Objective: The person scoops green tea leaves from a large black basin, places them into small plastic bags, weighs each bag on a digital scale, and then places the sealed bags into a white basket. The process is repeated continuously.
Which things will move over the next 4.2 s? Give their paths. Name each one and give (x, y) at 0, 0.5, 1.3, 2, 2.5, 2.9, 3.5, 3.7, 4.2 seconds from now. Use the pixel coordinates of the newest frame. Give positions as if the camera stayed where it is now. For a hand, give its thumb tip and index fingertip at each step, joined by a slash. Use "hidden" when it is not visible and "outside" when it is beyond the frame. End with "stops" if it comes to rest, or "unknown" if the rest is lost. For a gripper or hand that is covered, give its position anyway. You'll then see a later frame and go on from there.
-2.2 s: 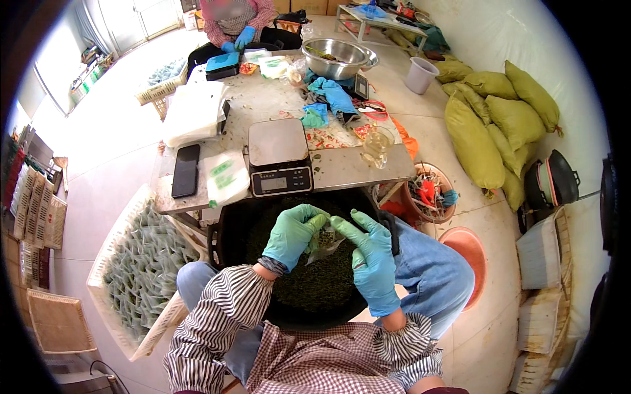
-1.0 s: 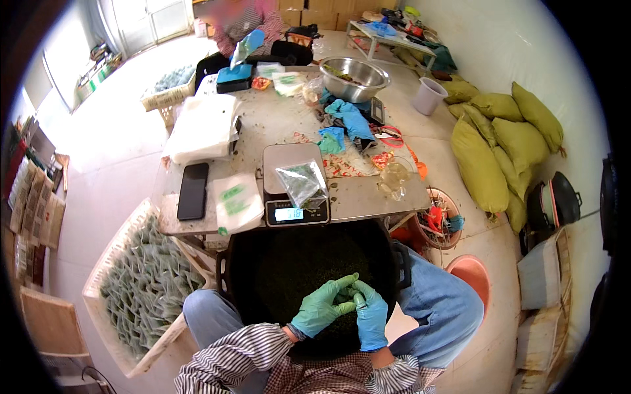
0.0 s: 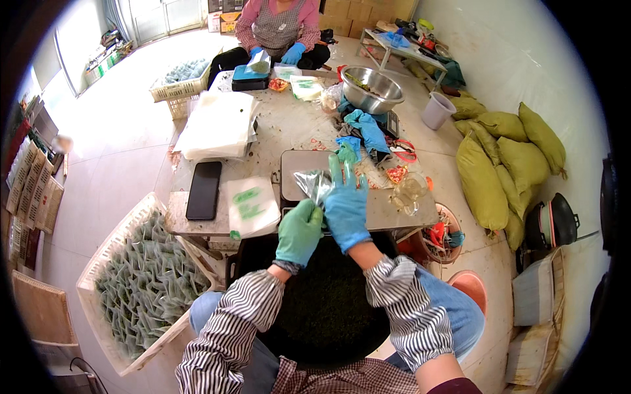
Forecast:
left hand: (318, 208)/(315, 214) (320, 206)/(322, 213) (310, 244)/(310, 252) (318, 244)/(333, 250) (318, 247)/(329, 250) (320, 246)/(330, 249) (352, 277)/(356, 269) (358, 301)/(365, 291) (327, 255)/(331, 260)
right hand: (327, 196)/(322, 177) (335, 195)/(333, 179) (339, 300)/(340, 289) (357, 224)/(360, 220) (339, 210)/(340, 195) (337, 203)/(338, 191) (353, 249)/(368, 227) (352, 257)/(371, 233) (341, 223)/(343, 206)

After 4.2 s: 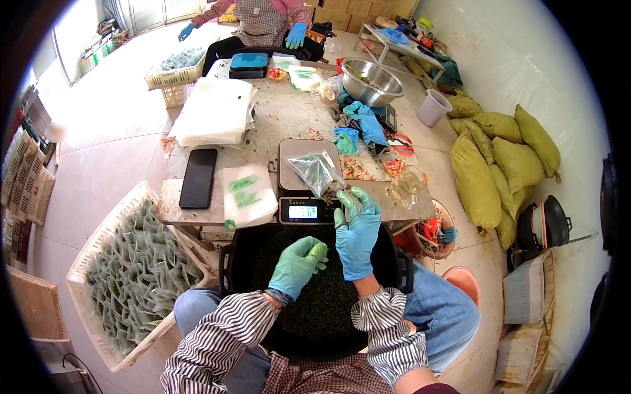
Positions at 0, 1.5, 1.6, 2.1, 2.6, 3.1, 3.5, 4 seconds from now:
left hand: (324, 246)/(328, 252) (322, 203)/(325, 192) (320, 203)/(323, 189) (322, 199)/(322, 191) (320, 193)/(319, 186) (330, 228)/(333, 218) (338, 279)/(337, 267) (334, 265)/(332, 255)
right hand: (339, 214)/(342, 197) (334, 202)/(337, 193) (335, 201)/(338, 193) (329, 200)/(334, 196) (340, 185)/(344, 184) (339, 277)/(336, 277) (342, 276)/(344, 274) (342, 260)/(346, 258)

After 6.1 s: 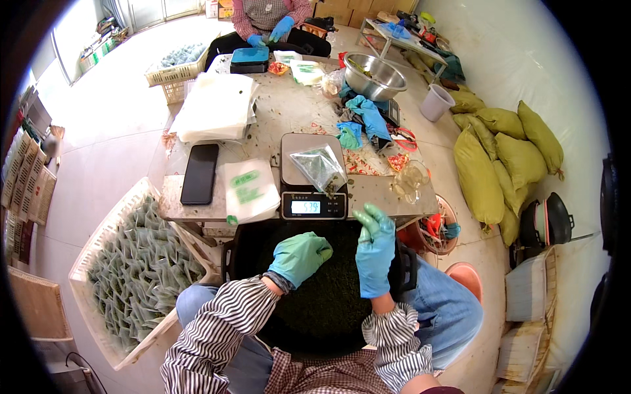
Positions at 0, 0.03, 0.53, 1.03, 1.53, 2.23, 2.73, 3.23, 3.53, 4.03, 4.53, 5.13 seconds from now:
small clear plastic bag of tea leaves: (318, 167) (318, 167) (318, 167) (321, 198) (338, 235) (344, 239) (306, 277) (101, 339) (130, 338) hidden hidden hidden
small clear plastic bag with green print: hidden hidden hidden hidden hidden hidden hidden hidden hidden (244, 190) (247, 185) (304, 289)
left hand: (328, 253)/(326, 249) (329, 255)/(327, 251) (331, 257)/(329, 253) (322, 238)/(310, 181) (346, 263)/(348, 221) (345, 254)/(350, 227) (306, 266)/(303, 251) (97, 334)/(100, 336) (127, 342)/(127, 340) (187, 246)/(179, 238) (248, 203)/(243, 204) (309, 309)/(304, 302)
right hand: (360, 223)/(355, 207) (362, 230)/(357, 214) (355, 221)/(350, 203) (350, 207)/(343, 199) (362, 255)/(348, 238) (368, 252)/(357, 236) (323, 264)/(310, 258) (338, 273)/(327, 264) (339, 294)/(329, 286) (325, 322)/(318, 315) (321, 321)/(315, 313) (312, 306)/(322, 283)

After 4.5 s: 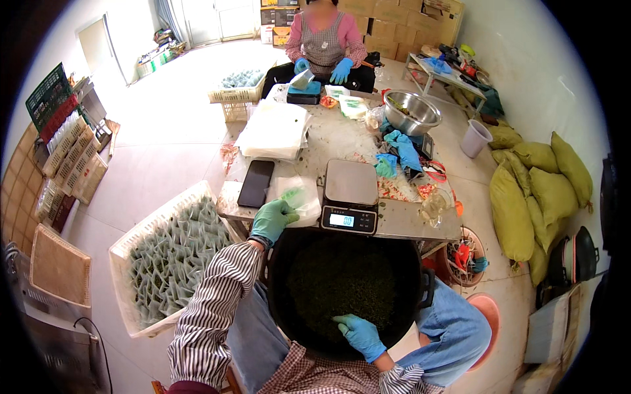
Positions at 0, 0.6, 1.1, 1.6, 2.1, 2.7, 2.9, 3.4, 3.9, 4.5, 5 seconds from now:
small clear plastic bag with green print: (295, 198) (329, 290) (317, 278) (324, 280) (350, 293) (352, 294) (353, 293) (353, 285) (344, 284) (349, 292) (347, 297)
handful of green tea leaves: hidden hidden hidden (361, 290) (378, 286) (365, 284) (362, 281) (354, 279) hidden hidden hidden
left hand: (294, 213)/(289, 213) (332, 310)/(328, 305) (310, 278)/(316, 272) (321, 276)/(326, 267) (346, 284)/(349, 278) (349, 282)/(352, 279) (349, 281)/(352, 278) (344, 279)/(347, 276) (357, 293)/(362, 286) (343, 283)/(347, 281) (343, 288)/(346, 286)
right hand: (340, 326)/(336, 319) (334, 307)/(347, 289) (346, 287)/(351, 274) (355, 295)/(360, 283) (395, 278)/(384, 265) (387, 274)/(377, 264) (358, 280)/(369, 262) (352, 292)/(354, 277) (353, 286)/(357, 275) (365, 308)/(365, 296) (355, 302)/(357, 299)

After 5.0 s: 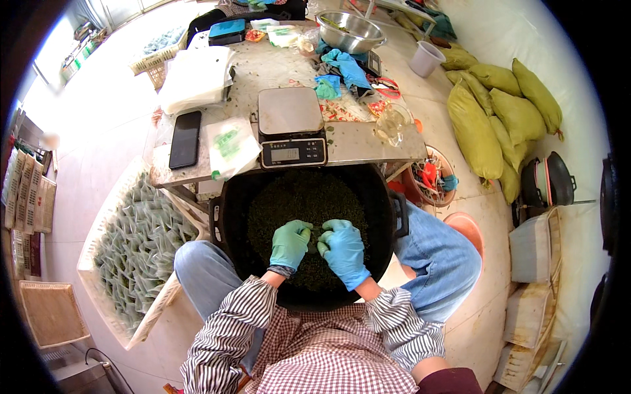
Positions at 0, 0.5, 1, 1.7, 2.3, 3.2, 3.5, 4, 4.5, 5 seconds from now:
small clear plastic bag with green print: (314, 239) (303, 183) (289, 107) (290, 120) stops
small clump of green tea leaves: hidden hidden hidden hidden (310, 135) (317, 200) (313, 197) (298, 191) (286, 186) (288, 191)
left hand: (307, 230)/(310, 227) (297, 166)/(304, 158) (295, 99)/(299, 89) (273, 169)/(284, 172) (295, 166)/(287, 144) (318, 197)/(324, 192) (306, 186)/(314, 186) (313, 191)/(312, 184) (293, 180)/(297, 175) (302, 189)/(302, 187)
right hand: (323, 244)/(325, 239) (342, 255)/(343, 249) (324, 227)/(322, 218) (319, 146)/(318, 134) (313, 133)/(322, 123) (326, 209)/(330, 203) (322, 206)/(322, 194) (318, 205)/(319, 190) (319, 179)/(319, 174) (320, 149)/(319, 137)

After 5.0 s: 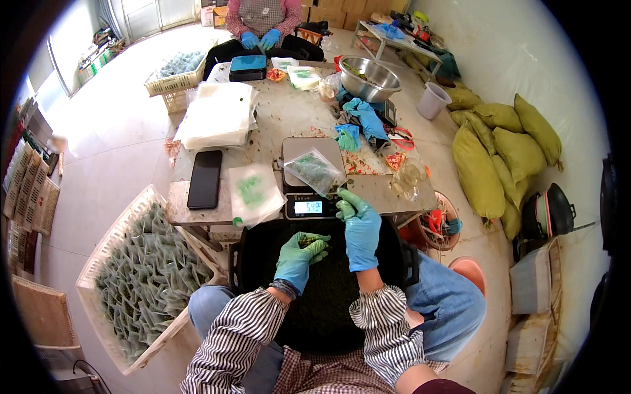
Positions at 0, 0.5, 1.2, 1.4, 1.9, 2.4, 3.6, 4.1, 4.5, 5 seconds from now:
small clear plastic bag with green print: (314, 171) (314, 171) (314, 171) (314, 171) (314, 171) (313, 172) (342, 253) (342, 252) (328, 261) (321, 272)
left hand: (322, 240)/(321, 237) (328, 247)/(327, 245) (331, 249)/(329, 247) (334, 262)/(330, 247) (355, 279)/(351, 269) (321, 238)/(315, 214) (346, 269)/(349, 223) (349, 279)/(353, 226) (337, 277)/(336, 234) (329, 289)/(329, 244)
right hand: (342, 202)/(341, 191) (349, 233)/(347, 224) (342, 188)/(354, 169) (355, 202)/(360, 185) (356, 225)/(357, 219) (341, 184)/(335, 170) (351, 274)/(332, 257) (360, 248)/(352, 243) (349, 256)/(336, 242) (355, 261)/(338, 243)

